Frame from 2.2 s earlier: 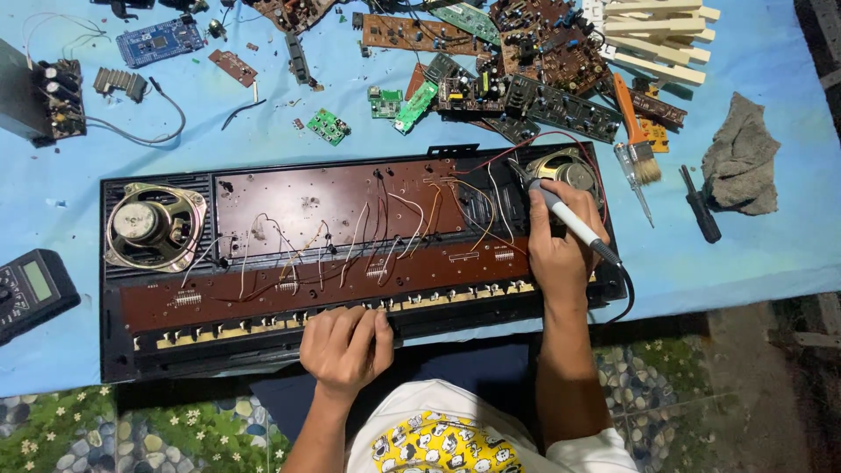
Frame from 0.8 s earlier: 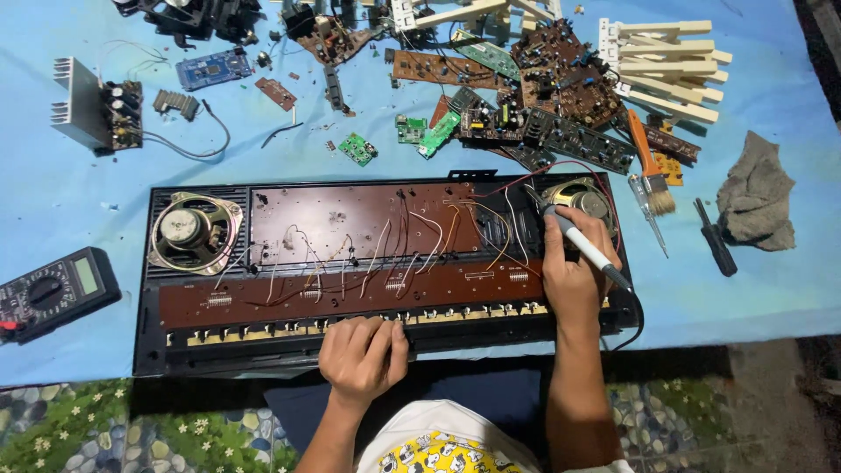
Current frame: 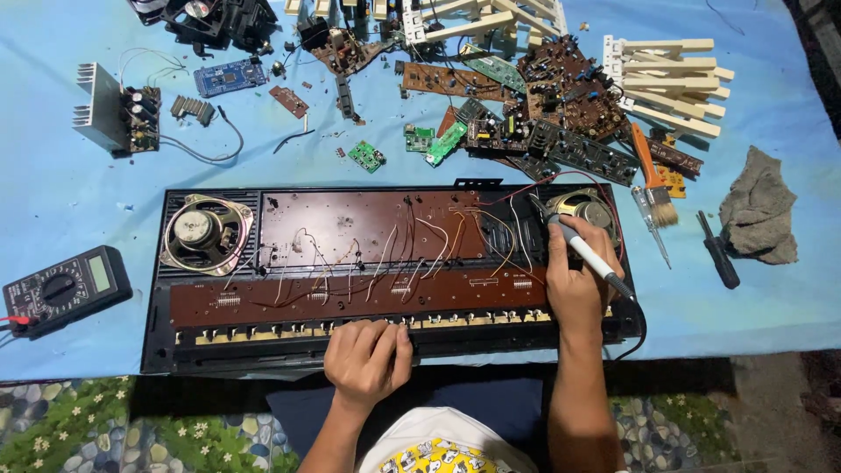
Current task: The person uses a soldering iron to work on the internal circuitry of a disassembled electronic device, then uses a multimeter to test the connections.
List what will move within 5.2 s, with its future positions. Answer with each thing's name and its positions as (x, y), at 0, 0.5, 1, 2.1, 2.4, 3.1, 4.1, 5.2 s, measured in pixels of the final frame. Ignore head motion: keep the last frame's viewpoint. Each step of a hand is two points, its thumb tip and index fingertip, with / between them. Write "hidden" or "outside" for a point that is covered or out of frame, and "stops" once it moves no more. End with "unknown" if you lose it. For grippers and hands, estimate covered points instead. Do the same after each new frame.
white and grey soldering iron: (582, 247) (584, 248) (585, 248) (583, 249) (583, 250) (582, 251) (648, 348) (646, 343)
right hand: (554, 229)/(563, 218) (556, 229)/(564, 219) (554, 228)/(564, 219) (554, 230)/(564, 221) (554, 230)/(564, 221) (553, 232)/(564, 222) (617, 321)/(630, 312) (612, 316)/(620, 313)

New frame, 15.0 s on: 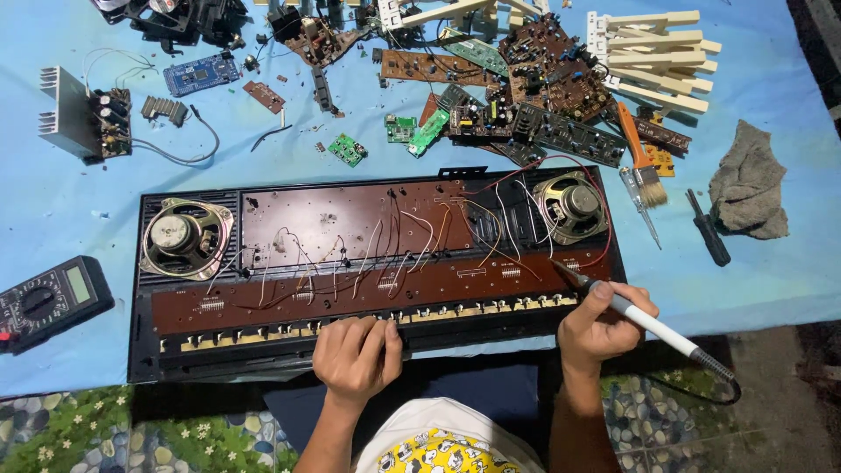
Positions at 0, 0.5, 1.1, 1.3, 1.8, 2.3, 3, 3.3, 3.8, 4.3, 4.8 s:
white and grey soldering iron: (639, 315) (641, 316) (651, 329) (629, 309) (613, 295) stops
right hand: (609, 284)/(611, 286) (611, 286)/(617, 287) (630, 299)/(635, 298) (593, 275)/(601, 278) (581, 267)/(590, 267) stops

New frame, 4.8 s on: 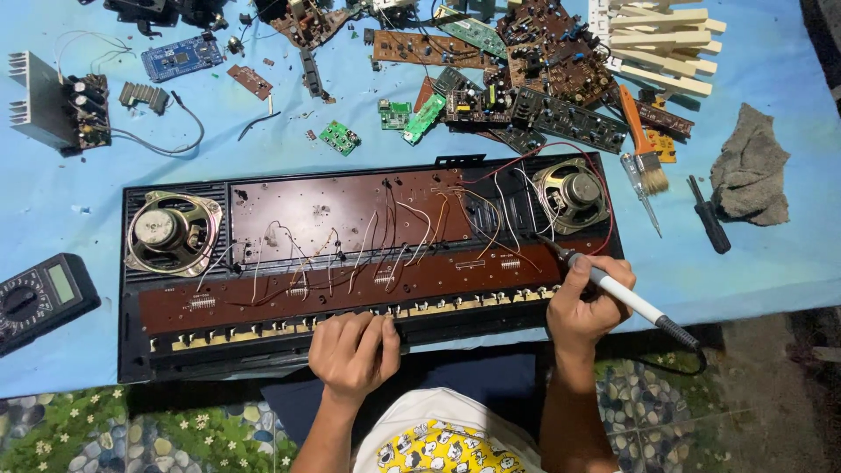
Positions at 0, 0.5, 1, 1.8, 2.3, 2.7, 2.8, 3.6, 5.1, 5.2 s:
white and grey soldering iron: (612, 286) (611, 287) (611, 286) (609, 286) (609, 285) (608, 287) (608, 287) (612, 286) (605, 269) (605, 270)
right hand: (582, 257)/(591, 258) (581, 258)/(590, 261) (583, 257)/(588, 262) (580, 259)/(586, 263) (581, 260)/(587, 264) (581, 259)/(587, 263) (581, 258)/(586, 263) (581, 258)/(591, 260) (580, 244)/(589, 240) (579, 244)/(588, 240)

